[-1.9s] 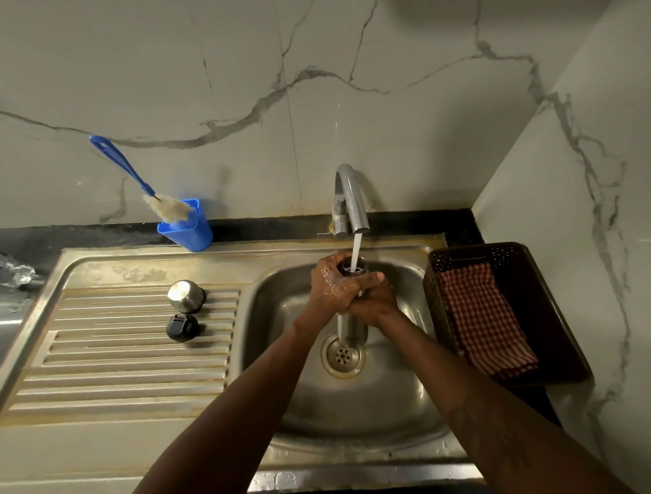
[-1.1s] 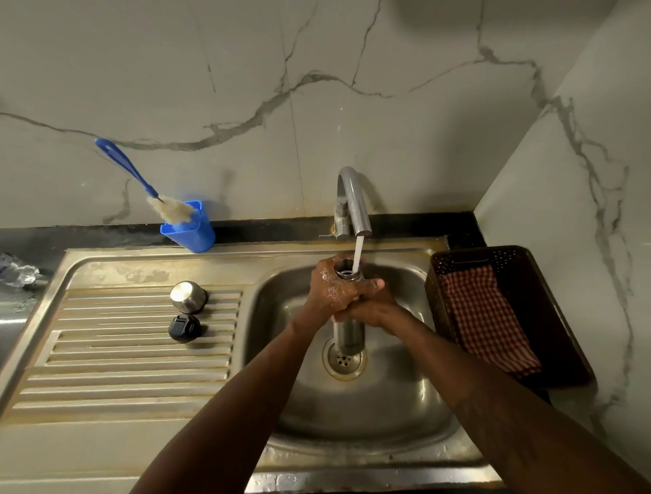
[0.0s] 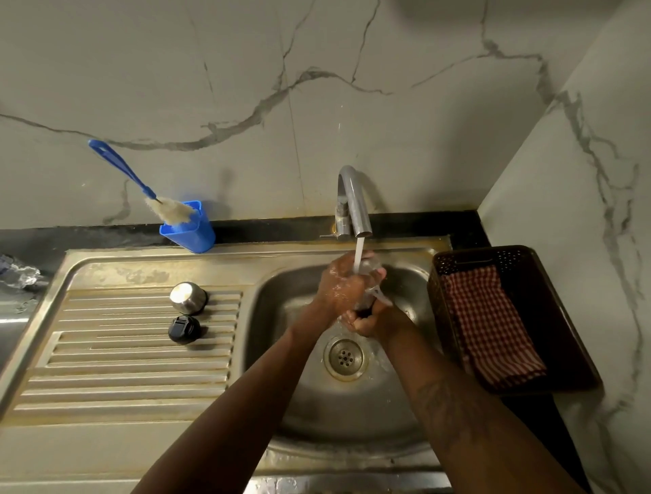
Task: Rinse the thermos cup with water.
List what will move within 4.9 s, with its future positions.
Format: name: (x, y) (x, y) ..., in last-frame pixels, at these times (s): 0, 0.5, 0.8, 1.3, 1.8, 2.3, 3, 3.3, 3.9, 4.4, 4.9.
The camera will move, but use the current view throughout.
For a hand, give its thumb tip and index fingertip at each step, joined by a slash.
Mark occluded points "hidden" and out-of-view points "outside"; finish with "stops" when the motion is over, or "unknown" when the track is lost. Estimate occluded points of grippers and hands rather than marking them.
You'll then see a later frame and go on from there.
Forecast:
stainless steel thermos: hidden (352, 282) (341, 285) (360, 281) (358, 293) (350, 300) (326, 286) (346, 291) (372, 311) (360, 316) (355, 307)

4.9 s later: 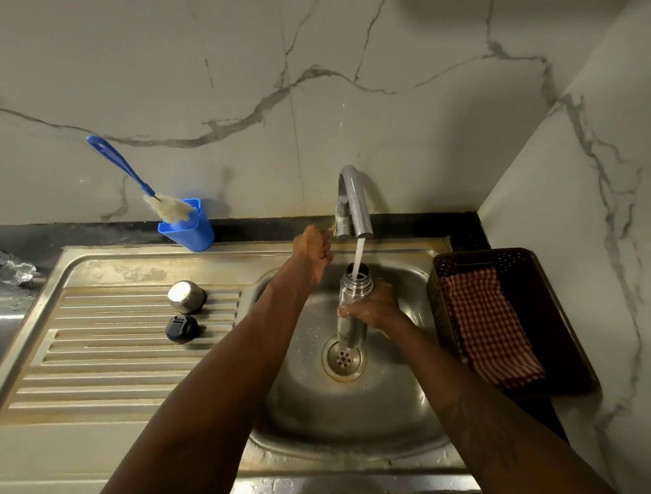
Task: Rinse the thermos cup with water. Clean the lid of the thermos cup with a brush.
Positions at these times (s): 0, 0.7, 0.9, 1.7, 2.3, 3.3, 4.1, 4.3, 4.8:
stainless steel thermos: (354, 308) (352, 328) (339, 341) (339, 307) (303, 334) (58, 332) (22, 351) (16, 354) (14, 356)
left hand: (327, 241)/(336, 237) (351, 234)/(352, 220) (340, 274)/(338, 268) (334, 278)/(328, 300) (297, 309)/(302, 331) (50, 373)/(30, 330) (30, 374)/outside (9, 371)/outside (46, 354)/(11, 358)
right hand: (339, 319)/(346, 294) (336, 327)/(344, 304) (332, 313)/(341, 321) (341, 304)/(321, 341) (306, 313)/(297, 345) outside/(4, 332) outside outside (38, 352)/(86, 302)

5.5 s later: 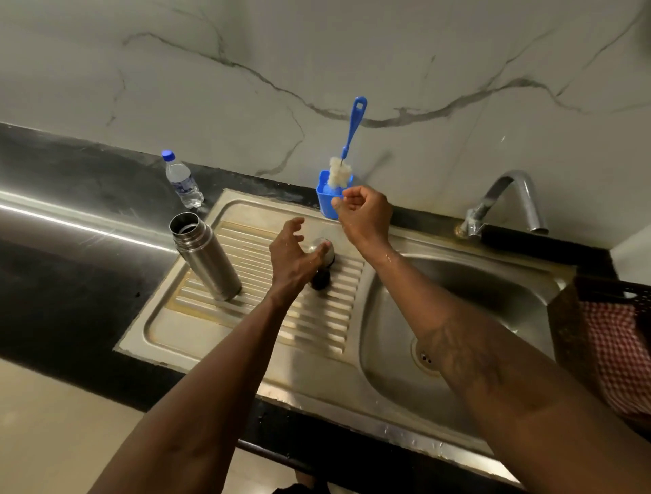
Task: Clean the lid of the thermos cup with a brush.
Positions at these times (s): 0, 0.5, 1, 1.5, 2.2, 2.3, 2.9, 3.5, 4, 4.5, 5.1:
black thermos lid: (320, 279) (320, 279) (320, 279) (320, 279) (320, 279) (315, 273) (338, 268) (407, 247) (418, 237) (432, 241) (431, 240)
blue and white bottle brush: (343, 162) (343, 157) (395, 128) (381, 233) (432, 286) (433, 293) (437, 316) (458, 308) (462, 306) (466, 300) (475, 304)
left hand: (332, 237)/(302, 217) (353, 211)/(337, 198) (340, 190)/(333, 191) (366, 205)/(357, 207) (377, 262)/(359, 267) (350, 267)/(321, 265) (344, 264)/(340, 265) (392, 217)/(426, 225) (434, 202)/(435, 221) (440, 197)/(463, 207) (440, 200)/(461, 210)
right hand: (334, 195)/(346, 193) (337, 153)/(342, 154) (406, 121)/(403, 122) (417, 236)/(403, 229) (401, 248)/(404, 259) (401, 251)/(404, 261) (410, 262)/(412, 246) (436, 233)/(433, 215) (453, 226)/(454, 211) (460, 222)/(462, 206) (474, 224)/(476, 207)

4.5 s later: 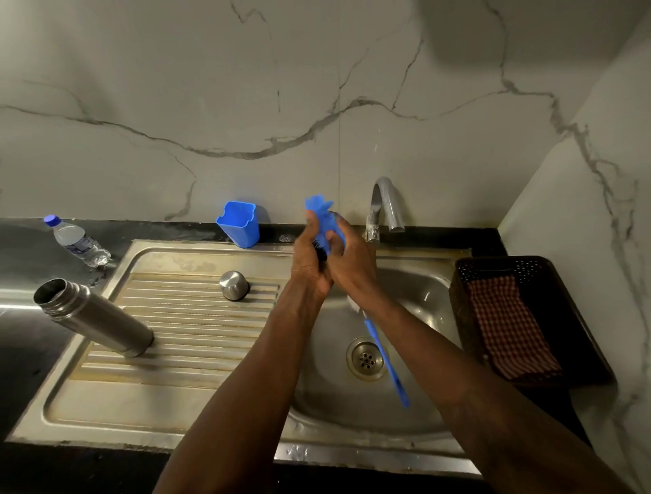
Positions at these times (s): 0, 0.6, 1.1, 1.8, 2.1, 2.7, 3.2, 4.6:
black thermos lid: (321, 255) (323, 253) (326, 250) (323, 248) (330, 249) (325, 249) (342, 257) hidden
blue and white bottle brush: (357, 305) (366, 306) (369, 305) (376, 307) (379, 303) (373, 307) (381, 293) (372, 299)
left hand: (308, 215)/(335, 219) (311, 217)/(340, 221) (295, 219)/(343, 223) (315, 213)/(340, 213) (307, 220)/(341, 218) (290, 221)/(343, 219) (335, 219)/(357, 225) (312, 231)/(337, 225)
right hand: (330, 234)/(334, 218) (343, 233)/(347, 216) (338, 236)/(342, 220) (336, 236)/(338, 216) (339, 236)/(340, 218) (338, 237)/(338, 219) (350, 225)/(355, 209) (332, 229)/(337, 211)

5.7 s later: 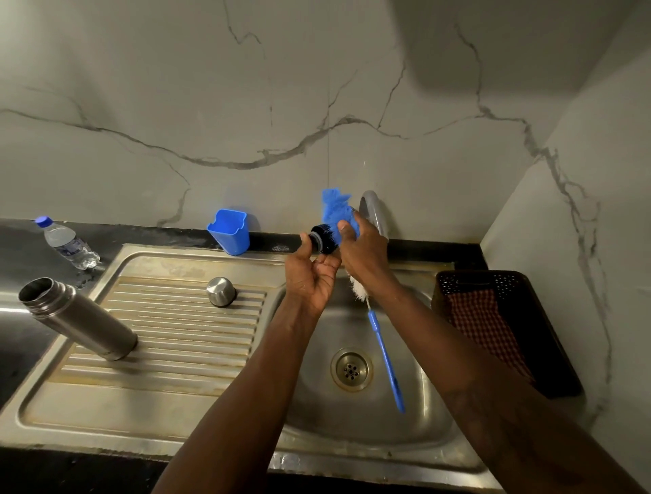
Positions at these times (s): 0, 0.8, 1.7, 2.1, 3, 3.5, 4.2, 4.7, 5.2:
black thermos lid: (323, 239) (314, 255) (309, 271) (313, 262) (308, 258) (294, 258) (239, 273) (211, 248) (217, 242)
blue and white bottle brush: (362, 293) (364, 293) (353, 309) (361, 318) (356, 319) (334, 311) (318, 257) (268, 190) (240, 188)
left hand: (312, 238)/(330, 235) (300, 227)/(321, 226) (278, 231)/(316, 230) (303, 229)/(325, 237) (299, 229)/(314, 243) (273, 229)/(297, 245) (211, 254)/(241, 260) (186, 232)/(206, 242) (198, 226)/(216, 235)
right hand: (339, 224)/(346, 211) (315, 236)/(314, 222) (312, 244)/(312, 230) (329, 245)/(332, 228) (322, 245)/(322, 228) (303, 236)/(305, 219) (275, 265)/(272, 235) (241, 205)/(241, 192) (226, 209)/(221, 201)

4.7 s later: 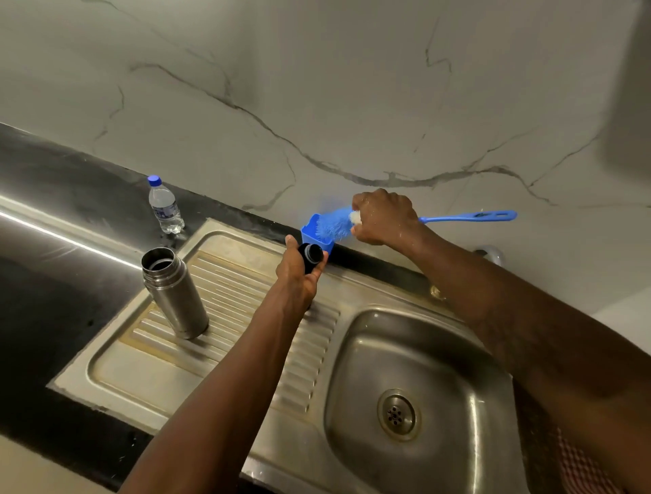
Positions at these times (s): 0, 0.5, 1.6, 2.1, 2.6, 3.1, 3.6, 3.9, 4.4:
black thermos lid: (310, 256) (310, 248) (363, 288) (456, 341) (449, 337) (451, 357) (452, 346) (454, 340) (448, 347)
blue and white bottle brush: (397, 219) (357, 204) (352, 210) stops
left hand: (294, 234)/(304, 247) (297, 227)/(308, 239) (344, 263)/(368, 277) (471, 299)/(451, 312) (445, 285)/(444, 306) (448, 333)/(451, 341) (452, 330)/(469, 335) (452, 329)/(468, 333) (441, 350)/(451, 350)
right hand: (360, 225)/(361, 210) (334, 220)/(328, 210) (359, 278)/(356, 283) (445, 339)/(445, 337) (458, 326)/(445, 322) (462, 320)/(447, 319) (453, 319)/(443, 329) (455, 337)/(454, 323) (446, 347)/(447, 324)

